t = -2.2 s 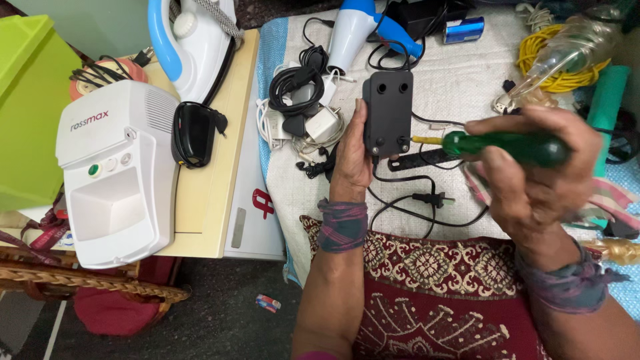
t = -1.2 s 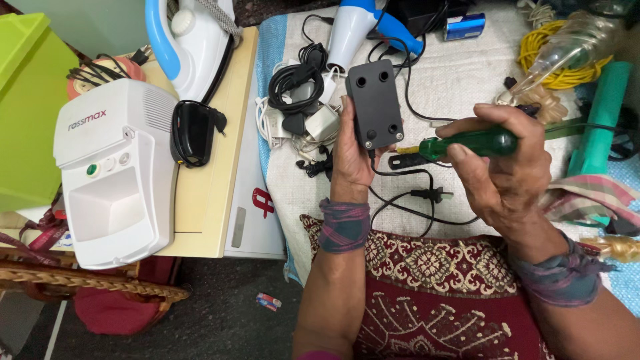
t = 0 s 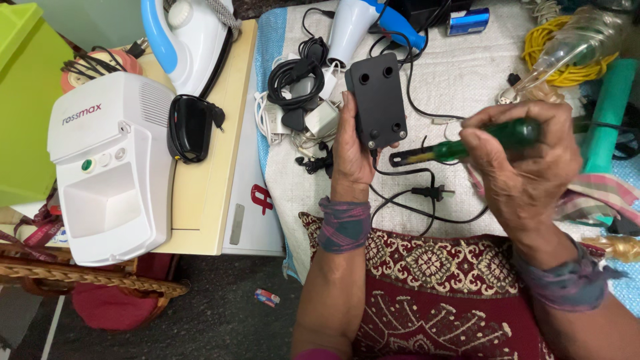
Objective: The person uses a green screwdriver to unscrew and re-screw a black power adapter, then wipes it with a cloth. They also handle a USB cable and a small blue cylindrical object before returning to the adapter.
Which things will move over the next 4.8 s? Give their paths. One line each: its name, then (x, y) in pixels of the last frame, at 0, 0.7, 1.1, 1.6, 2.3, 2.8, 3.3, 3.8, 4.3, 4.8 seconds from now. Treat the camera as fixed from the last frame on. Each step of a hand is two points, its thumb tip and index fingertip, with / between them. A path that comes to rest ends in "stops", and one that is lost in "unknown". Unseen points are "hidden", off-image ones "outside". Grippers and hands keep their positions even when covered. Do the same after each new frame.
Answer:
black and blue-grey power adapter: (377, 101) (364, 102) (366, 101) (364, 101) (369, 103) (371, 101) (377, 102) (379, 102) (382, 105) (379, 100)
green screwdriver: (470, 144) (495, 140) (494, 141) (488, 147) (464, 162) (466, 158) (460, 164) (458, 164) (474, 153) (455, 154)
left hand: (342, 97)/(373, 87) (330, 97)/(369, 83) (332, 95)/(371, 82) (331, 97)/(369, 83) (336, 95)/(367, 88) (341, 98)/(368, 89) (347, 98)/(367, 85) (349, 100)/(366, 86) (359, 101)/(369, 85) (353, 101)/(374, 85)
right hand: (474, 123)/(511, 114) (486, 134)/(549, 118) (491, 140)/(549, 120) (469, 151)/(535, 134) (448, 190)/(474, 151) (462, 162)/(498, 135) (450, 172)/(491, 142) (449, 180)/(487, 146) (460, 143)/(496, 128) (433, 153)/(465, 135)

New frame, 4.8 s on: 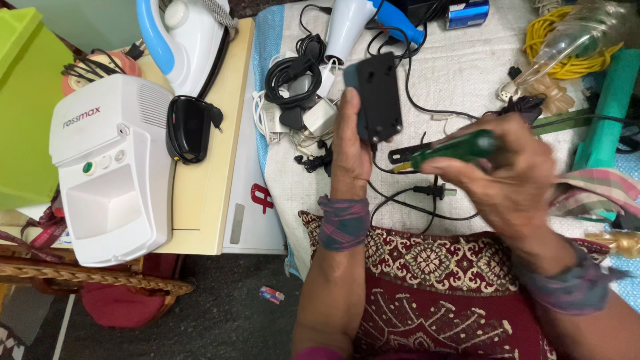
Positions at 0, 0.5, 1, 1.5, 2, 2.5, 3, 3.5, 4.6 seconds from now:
green screwdriver: (450, 152) (480, 137) (469, 138) (465, 135) (441, 137) (461, 120) (456, 146) (422, 155) (460, 133)
left hand: (349, 100)/(370, 83) (336, 91)/(365, 84) (340, 93)/(369, 86) (338, 93)/(367, 84) (336, 92)/(364, 86) (335, 92)/(361, 86) (336, 93)/(360, 87) (341, 94)/(365, 84) (348, 91)/(367, 85)
right hand: (428, 151)/(460, 132) (507, 130)/(539, 117) (492, 126)/(534, 119) (486, 129)/(535, 107) (465, 144)/(472, 123) (481, 116)/(509, 85) (470, 136)/(490, 120) (447, 156)/(474, 131) (465, 134)/(506, 87)

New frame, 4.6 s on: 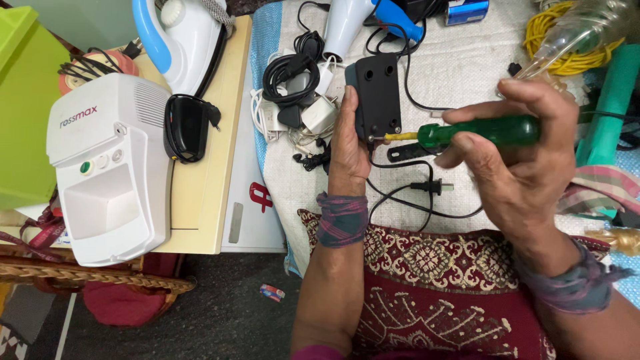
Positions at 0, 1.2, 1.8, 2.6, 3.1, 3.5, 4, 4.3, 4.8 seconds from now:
black and blue-grey power adapter: (375, 97) (368, 97) (363, 89) (342, 89) (427, 136) (447, 133) (383, 108) (385, 101) (388, 106)
green screwdriver: (460, 133) (474, 125) (478, 105) (465, 99) stops
left hand: (349, 91)/(368, 85) (338, 89)/(365, 85) (343, 101)/(369, 82) (341, 104)/(343, 72) (433, 185)/(432, 103) (456, 178)/(434, 93) (376, 107)/(388, 96) (398, 113)/(380, 86) (400, 109)/(365, 84)
right hand: (465, 134)/(507, 86) (468, 124)/(508, 98) (493, 81)/(513, 68) (483, 106)/(485, 104) (464, 130)/(466, 118) (482, 112)/(482, 103) (433, 138)/(435, 118) (450, 115)/(456, 99) (434, 129)/(436, 122)

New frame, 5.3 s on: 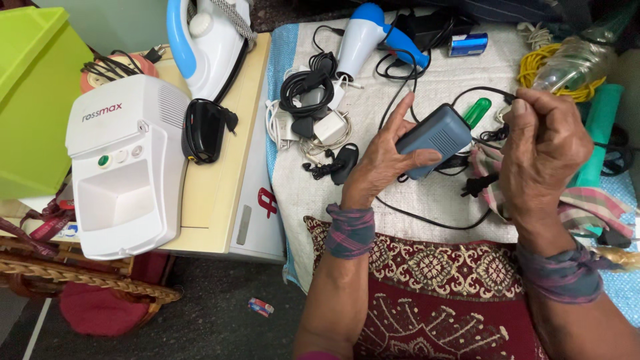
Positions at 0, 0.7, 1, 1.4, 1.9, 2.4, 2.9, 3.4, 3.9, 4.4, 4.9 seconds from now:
black and blue-grey power adapter: (436, 139) (436, 135) (426, 130) (400, 112) (420, 118) (440, 128) (356, 96) (257, 65) (269, 69) stops
green screwdriver: (472, 116) (472, 116) (472, 116) (472, 116) (472, 116) (472, 116) (472, 116) (472, 116) (472, 116) (472, 116) (464, 129)
left hand: (437, 159)/(409, 99) (439, 160)/(427, 112) (435, 151)/(409, 107) (376, 110)/(395, 108) (384, 109)/(408, 104) (419, 134)/(425, 98) (319, 111)/(329, 84) (313, 110)/(309, 93) (313, 110)/(320, 99) (427, 146)/(418, 129) (426, 168)/(416, 153)
right hand: (525, 101)/(522, 103) (513, 102)/(514, 93) (520, 118)/(519, 114) (406, 159)/(413, 149) (443, 150)/(447, 148) (468, 122)/(506, 72) (316, 98)/(323, 40) (256, 85)/(232, 75) (290, 50)/(279, 36) (500, 100)/(502, 90) (476, 138)/(464, 122)

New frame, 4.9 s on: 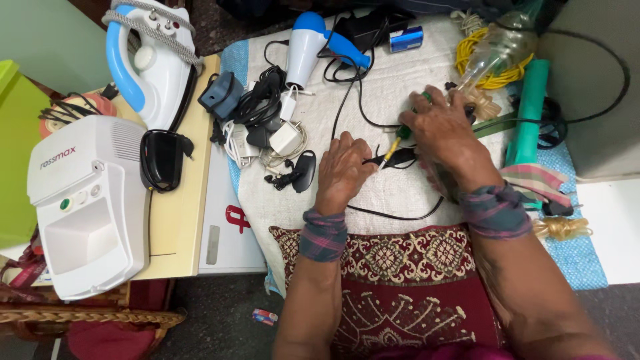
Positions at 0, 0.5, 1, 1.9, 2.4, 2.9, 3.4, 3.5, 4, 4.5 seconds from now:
green screwdriver: (406, 127) (397, 115) (404, 114) (387, 125) stops
small bundled black cable: (442, 122) (442, 122) (442, 122) (442, 122) (450, 128) (346, 117) (346, 119) (351, 117) (365, 117) (354, 107)
flat black blade: (395, 158) (390, 164) (376, 171) stops
left hand: (376, 170)/(365, 157) (376, 179)/(363, 162) (375, 150)/(372, 127) (380, 158)/(372, 138) (378, 154)/(372, 136) (356, 134)/(349, 106) (349, 133)/(347, 105) (353, 136)/(347, 104) (336, 129)/(357, 111) (356, 130)/(347, 115)
right hand: (418, 134)/(405, 120) (418, 113)/(427, 103) (417, 135)/(401, 116) (477, 95)/(483, 96) (464, 124)/(465, 121) (360, 118)/(353, 118) (368, 127)/(369, 97) (367, 122)/(362, 110) (380, 116)/(375, 115) (366, 125)/(364, 105)

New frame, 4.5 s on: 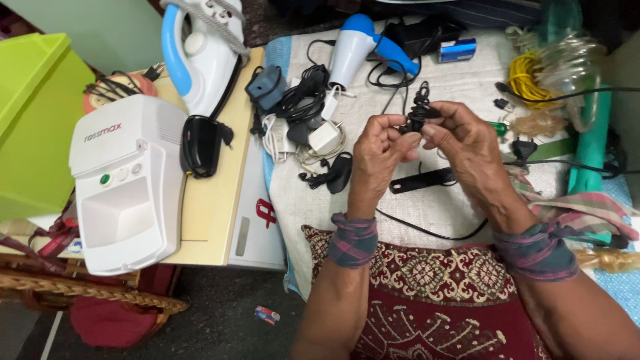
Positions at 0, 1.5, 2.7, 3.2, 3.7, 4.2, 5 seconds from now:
small bundled black cable: (419, 110) (324, 131) stops
pink checked cloth: (570, 210) (537, 197) (587, 188) (565, 169) stops
black twist tie: hidden (436, 182) (436, 182) (436, 184) (434, 139) (334, 93) hidden
left hand: (414, 134)/(404, 118) (388, 136)/(381, 123) (406, 139)/(399, 127) (407, 142)/(402, 136) (388, 137)/(418, 133) (416, 182)/(413, 174) (404, 141)/(404, 139)
right hand: (427, 130)/(425, 109) (481, 130)/(479, 124) (515, 143)/(516, 139) (457, 194)/(459, 188) (453, 117)/(446, 128) (329, 86)/(328, 91) (445, 152)/(454, 153)

